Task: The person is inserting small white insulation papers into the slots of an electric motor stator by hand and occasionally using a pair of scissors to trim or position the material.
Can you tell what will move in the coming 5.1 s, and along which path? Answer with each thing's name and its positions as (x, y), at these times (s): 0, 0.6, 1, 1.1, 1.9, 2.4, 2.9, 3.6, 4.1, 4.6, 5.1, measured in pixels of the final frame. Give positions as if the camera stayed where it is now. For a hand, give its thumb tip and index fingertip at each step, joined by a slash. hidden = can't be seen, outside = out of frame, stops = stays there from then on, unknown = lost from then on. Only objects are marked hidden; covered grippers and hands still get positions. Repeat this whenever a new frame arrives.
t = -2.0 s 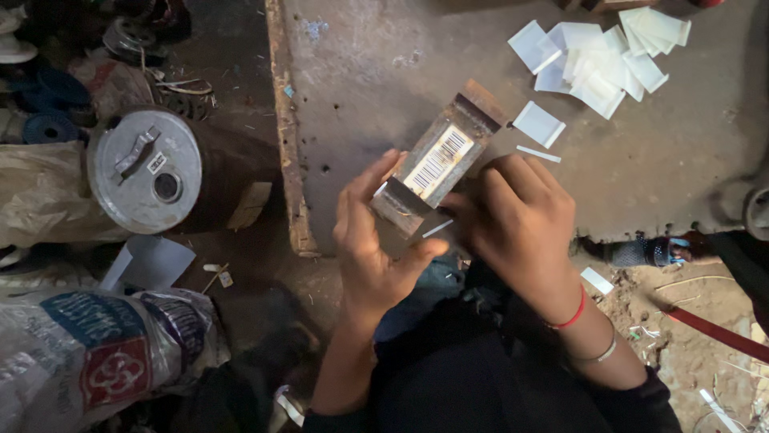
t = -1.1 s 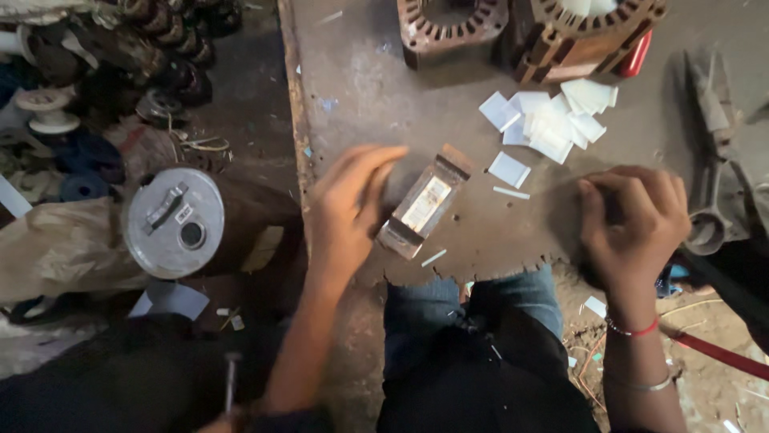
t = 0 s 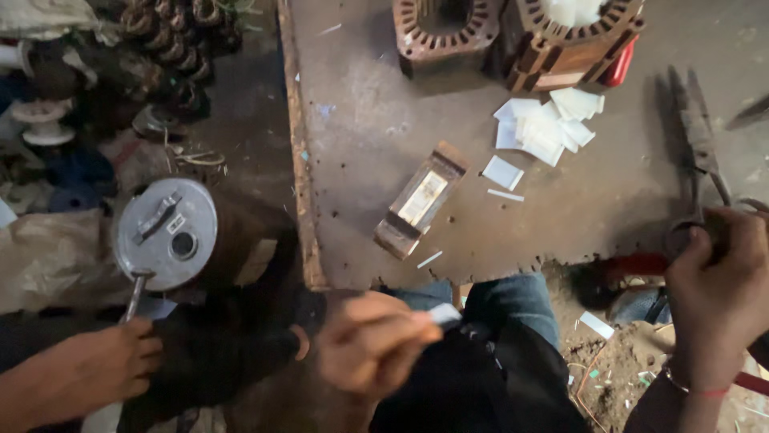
large metal scissors: (705, 166) (550, 342) (536, 336) (538, 337) (539, 337) (553, 339) (559, 343) (551, 351) (551, 352) (548, 346) (551, 345)
small white insulation paper: (442, 315) (512, 234) (518, 241) (521, 243) (534, 252) (539, 257) (527, 252) (520, 246) (530, 262) (533, 267) (534, 268)
left hand: (433, 332)/(419, 320) (506, 229)/(520, 214) (509, 240)/(520, 224) (511, 245)/(523, 230) (525, 255)/(533, 244) (532, 259)/(542, 245) (521, 257)/(535, 223) (510, 249)/(530, 224) (522, 263)/(536, 255) (526, 271)/(536, 258) (526, 268)/(541, 260)
right hand: (702, 249)/(710, 233) (551, 392)/(541, 339) (543, 404)/(558, 321) (541, 404)/(559, 320) (533, 397)/(555, 317) (534, 392)/(575, 327) (537, 395)/(579, 324) (547, 394)/(548, 331) (548, 410)/(548, 335) (544, 405)/(548, 332) (531, 391)/(545, 345)

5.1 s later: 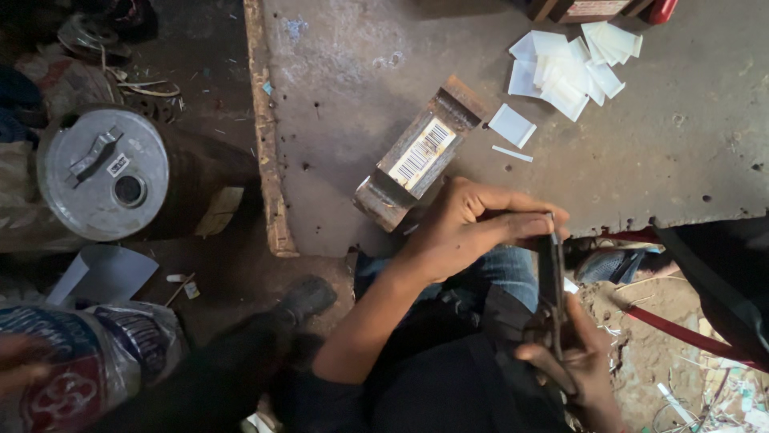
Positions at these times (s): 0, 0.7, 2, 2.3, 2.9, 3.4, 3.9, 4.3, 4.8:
large metal scissors: (554, 307) (696, 194) stops
small white insulation paper: (552, 224) (519, 268) (472, 221) hidden hidden hidden hidden hidden hidden
left hand: (542, 224)/(560, 216) (523, 286)/(526, 284) (417, 289)/(402, 268) (305, 223)/(354, 147) (349, 228)/(388, 150) (364, 240)/(384, 157) (363, 235)/(377, 150) (358, 234)/(354, 149) (346, 218)/(323, 180)
right hand: (522, 348)/(540, 303) (548, 277)/(555, 256) (481, 237)/(494, 220) (459, 202)/(459, 194) (434, 220)/(457, 197) (453, 190)/(469, 181) (437, 191)/(462, 187) (647, 150)/(645, 108) (747, 193)/(737, 180)

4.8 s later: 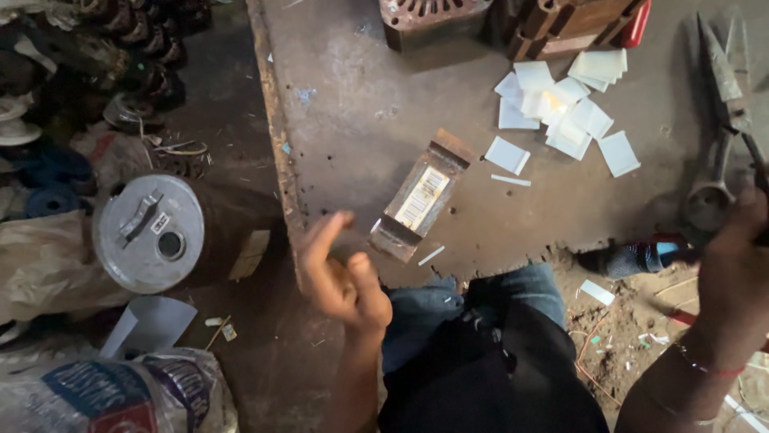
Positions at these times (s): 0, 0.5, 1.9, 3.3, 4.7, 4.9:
large metal scissors: (734, 118) (748, 151) (549, 319) (546, 323) (741, 138) (736, 112)
small white insulation paper: (619, 154) hidden (529, 219) (537, 226) (548, 229) (557, 247)
left hand: (356, 251)/(334, 217) (622, 189)/(633, 160) (512, 218)/(529, 197) (526, 219)/(525, 219) (529, 238)/(530, 231) (547, 262)/(552, 268)
right hand: (747, 195)/(737, 183) (672, 224)/(702, 209) (565, 390)/(549, 286) (543, 386)/(543, 302) (720, 195)/(732, 172) (659, 242)/(654, 227)

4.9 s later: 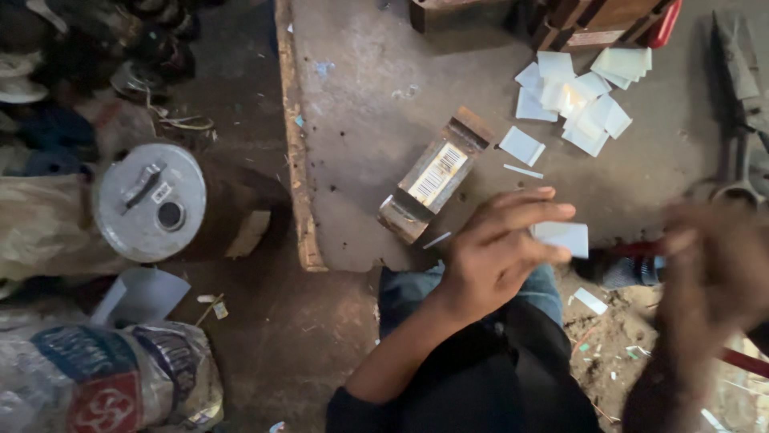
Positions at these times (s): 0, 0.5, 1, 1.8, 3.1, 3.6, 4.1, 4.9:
metal stator with barcode label: (435, 174) (435, 174) (435, 174) (437, 174) (432, 169) (428, 162) (439, 159) (439, 159)
small white insulation paper: (562, 238) (546, 280) (520, 294) hidden hidden hidden hidden hidden
small white insulation paper: (613, 117) (613, 117) (613, 117) (613, 117) (613, 117) (613, 117) (641, 137) (635, 138)
small white insulation paper: hidden hidden hidden hidden hidden hidden (602, 103) (590, 193)
left hand: (553, 247)/(558, 252) (532, 284)/(535, 268) (518, 300)/(507, 286) (363, 170)/(409, 150) (359, 164)/(406, 153) (352, 172)/(395, 148) (348, 176)/(371, 140) (427, 313)/(437, 286)
right hand: (665, 236)/(661, 222) (570, 285)/(569, 267) (516, 306)/(522, 277) (462, 201)/(472, 199) (451, 200)/(456, 177) (626, 151)/(625, 128) (661, 164)/(664, 146) (601, 215)/(613, 204)

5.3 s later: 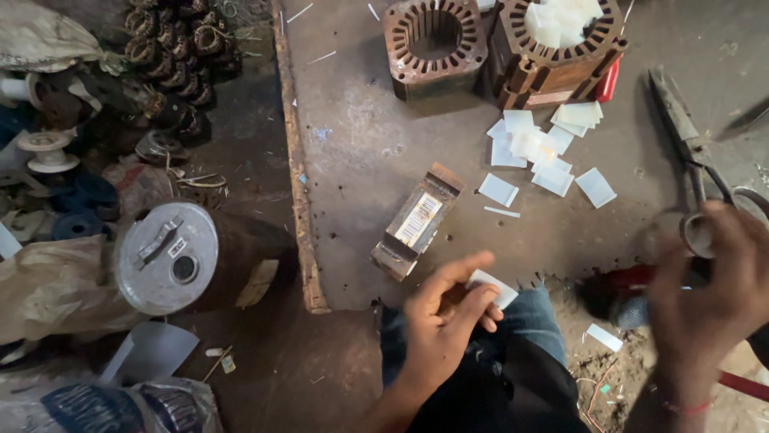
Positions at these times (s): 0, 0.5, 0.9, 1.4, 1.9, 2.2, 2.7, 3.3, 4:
large metal scissors: (693, 152) (694, 160) (677, 241) (523, 346) (532, 342) (533, 341) stops
small white insulation paper: (493, 289) (503, 245) (502, 240) (513, 240) (512, 249) stops
left hand: (488, 294)/(487, 262) (494, 245)/(514, 223) (495, 241)/(509, 218) (501, 234)/(520, 218) (504, 248)/(517, 232) (504, 249)/(518, 235) (508, 254)/(520, 237) (504, 250)/(514, 232) (510, 254)/(522, 238)
right hand: (679, 245)/(689, 220) (699, 244)/(723, 221) (663, 311)/(689, 271) (548, 342)/(515, 378) (536, 394)/(520, 338) (535, 369)/(515, 346) (528, 390)/(538, 303) (528, 394)/(540, 320) (518, 383)/(525, 333)

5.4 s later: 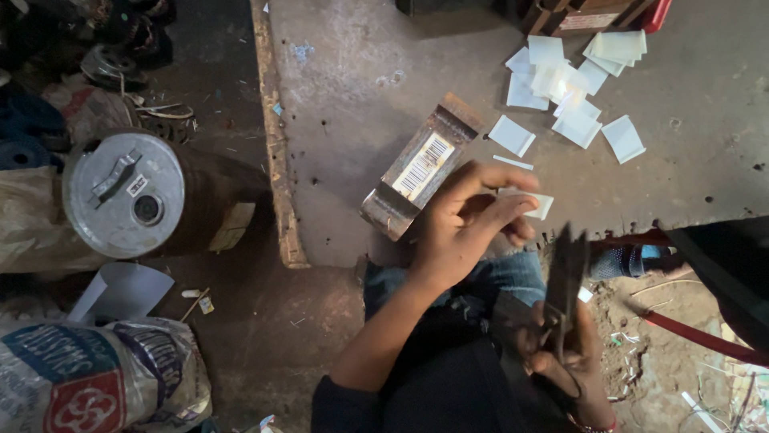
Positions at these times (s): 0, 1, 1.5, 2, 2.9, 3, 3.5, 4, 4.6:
large metal scissors: (560, 313) (541, 302) (544, 296) (707, 231) (734, 108) stops
small white insulation paper: (529, 203) (535, 208) (534, 204) (530, 201) (533, 273) (526, 287) (492, 281) (471, 150) (460, 173)
left hand: (522, 205)/(523, 184) (527, 210)/(546, 199) (528, 210)/(548, 202) (525, 208)/(549, 183) (505, 277)/(510, 263) (511, 283)/(515, 274) (496, 296)/(482, 277) (413, 143)/(415, 114) (416, 138)/(423, 124)
right hand: (534, 360)/(550, 301) (525, 351)/(528, 277) (519, 344)/(545, 274) (658, 259)/(698, 225) (549, 273)/(553, 251) (552, 290)/(549, 278) (503, 289)/(509, 272) (483, 188)/(463, 167) (468, 194)/(486, 174)

